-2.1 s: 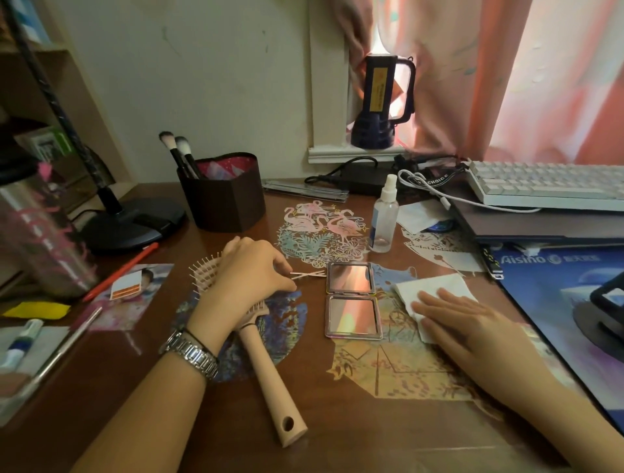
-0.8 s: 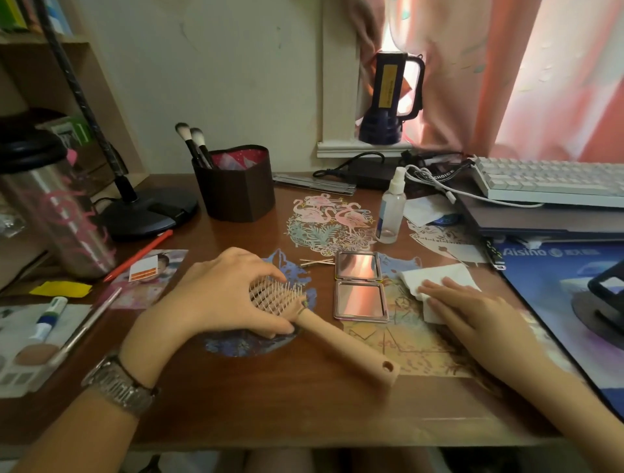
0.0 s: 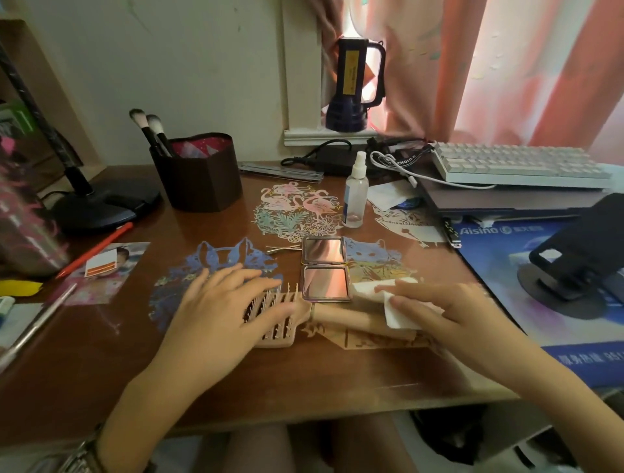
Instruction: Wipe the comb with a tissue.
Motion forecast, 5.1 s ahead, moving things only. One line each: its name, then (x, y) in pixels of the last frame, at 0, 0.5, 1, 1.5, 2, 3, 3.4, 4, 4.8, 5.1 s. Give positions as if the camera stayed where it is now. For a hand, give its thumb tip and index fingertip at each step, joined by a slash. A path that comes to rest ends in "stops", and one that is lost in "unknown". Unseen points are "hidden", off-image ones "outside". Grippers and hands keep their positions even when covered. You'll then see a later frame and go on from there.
white folded tissue: (394, 300) (392, 327) (344, 322) (381, 325) (340, 318) (336, 320) (355, 323) (414, 318) (411, 269) (412, 267)
left hand: (295, 303)/(286, 267) (286, 305)/(286, 270) (284, 303)/(287, 274) (282, 302)/(284, 274) (282, 303)/(287, 274) (283, 303)/(287, 273) (283, 303)/(286, 274) (282, 302)/(286, 273) (286, 303)/(290, 275) (288, 303)/(290, 275)
right hand: (395, 300)/(375, 289) (383, 345)/(366, 305) (335, 327)/(319, 305) (382, 338)/(360, 312) (347, 329)/(323, 308) (327, 325)/(315, 303) (351, 333)/(335, 307) (409, 316)/(396, 294) (400, 269)/(391, 251) (396, 275)/(386, 248)

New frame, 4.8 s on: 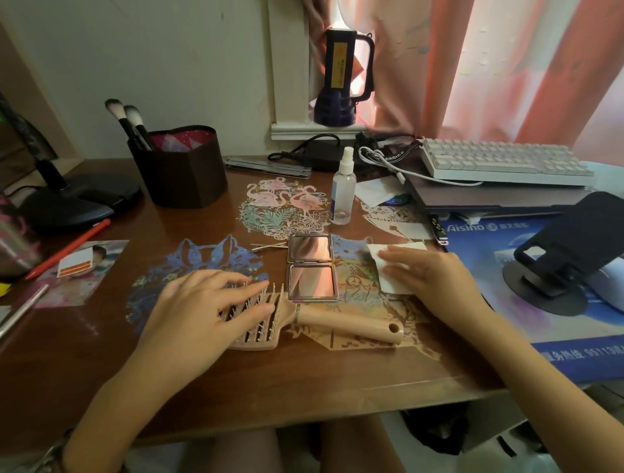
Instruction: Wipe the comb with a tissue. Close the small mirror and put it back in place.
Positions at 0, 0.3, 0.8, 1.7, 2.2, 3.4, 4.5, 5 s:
beige vented hairbrush: (291, 312) (290, 313) (283, 315) (215, 306) (144, 269) (114, 254) (140, 245) (140, 245)
white folded tissue: (398, 267) (399, 265) (411, 264) stops
left hand: (269, 305)/(275, 274) (270, 305)/(274, 275) (266, 309)/(266, 270) (195, 278)/(200, 268) (170, 245)/(173, 240) (141, 231)/(147, 224) (295, 230)/(296, 234) (299, 213)/(298, 216)
right hand: (386, 268)/(378, 249) (383, 273)/(374, 245) (327, 312)/(316, 287) (252, 336)/(243, 304) (166, 296)/(178, 269) (128, 280)/(153, 259) (312, 295)/(322, 262) (314, 297)/(324, 262)

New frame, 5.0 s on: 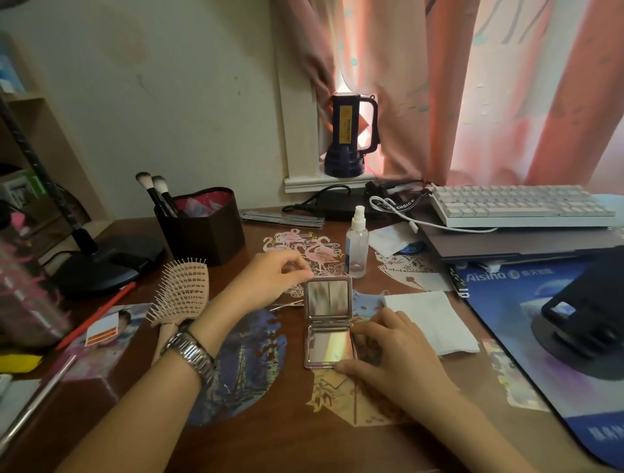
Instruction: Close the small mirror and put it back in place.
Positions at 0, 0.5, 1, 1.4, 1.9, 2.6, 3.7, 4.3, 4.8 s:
pink folding compact mirror: (329, 326) (332, 342) (331, 341) (331, 343) (330, 342) (287, 265) (286, 241) stops
left hand: (314, 273)/(313, 276) (318, 344)/(315, 339) (319, 356)/(318, 348) (318, 362)/(320, 340) (331, 368)/(334, 307) (288, 285)/(278, 248) (283, 253)/(285, 224) (288, 266)/(286, 259) (288, 301)/(284, 298)
right hand: (334, 368)/(341, 323) (332, 379)/(343, 318) (334, 368)/(347, 315) (337, 368)/(346, 320) (335, 364)/(332, 308) (318, 308)/(313, 255) (320, 300)/(315, 253) (327, 308)/(322, 276) (336, 323)/(328, 291)

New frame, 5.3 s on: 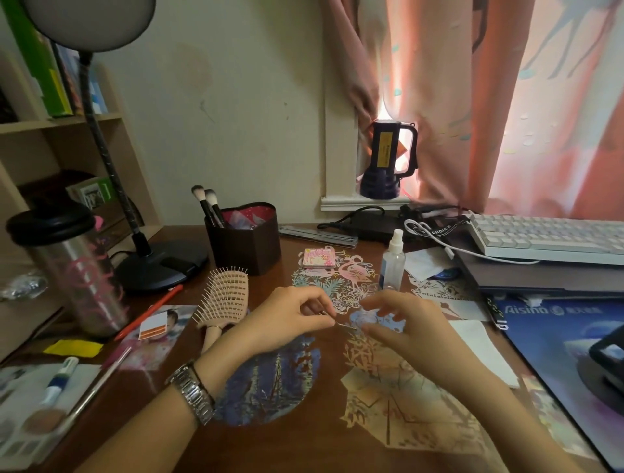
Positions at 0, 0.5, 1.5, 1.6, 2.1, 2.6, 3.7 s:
gold X-shaped hair clip: (342, 325) (341, 330) (325, 306) (322, 289) (267, 224) (239, 221) (241, 236)
left hand: (336, 322)/(336, 316) (344, 319)/(339, 297) (313, 308)/(312, 288) (294, 289)/(294, 276) (238, 270)/(236, 269) (230, 273)/(227, 269) (229, 272)/(226, 268)
right hand: (359, 324)/(356, 304) (337, 343)/(340, 333) (325, 293)/(330, 296) (319, 276)/(324, 279) (266, 206)/(272, 208) (236, 202)/(241, 202) (235, 223)/(241, 221)

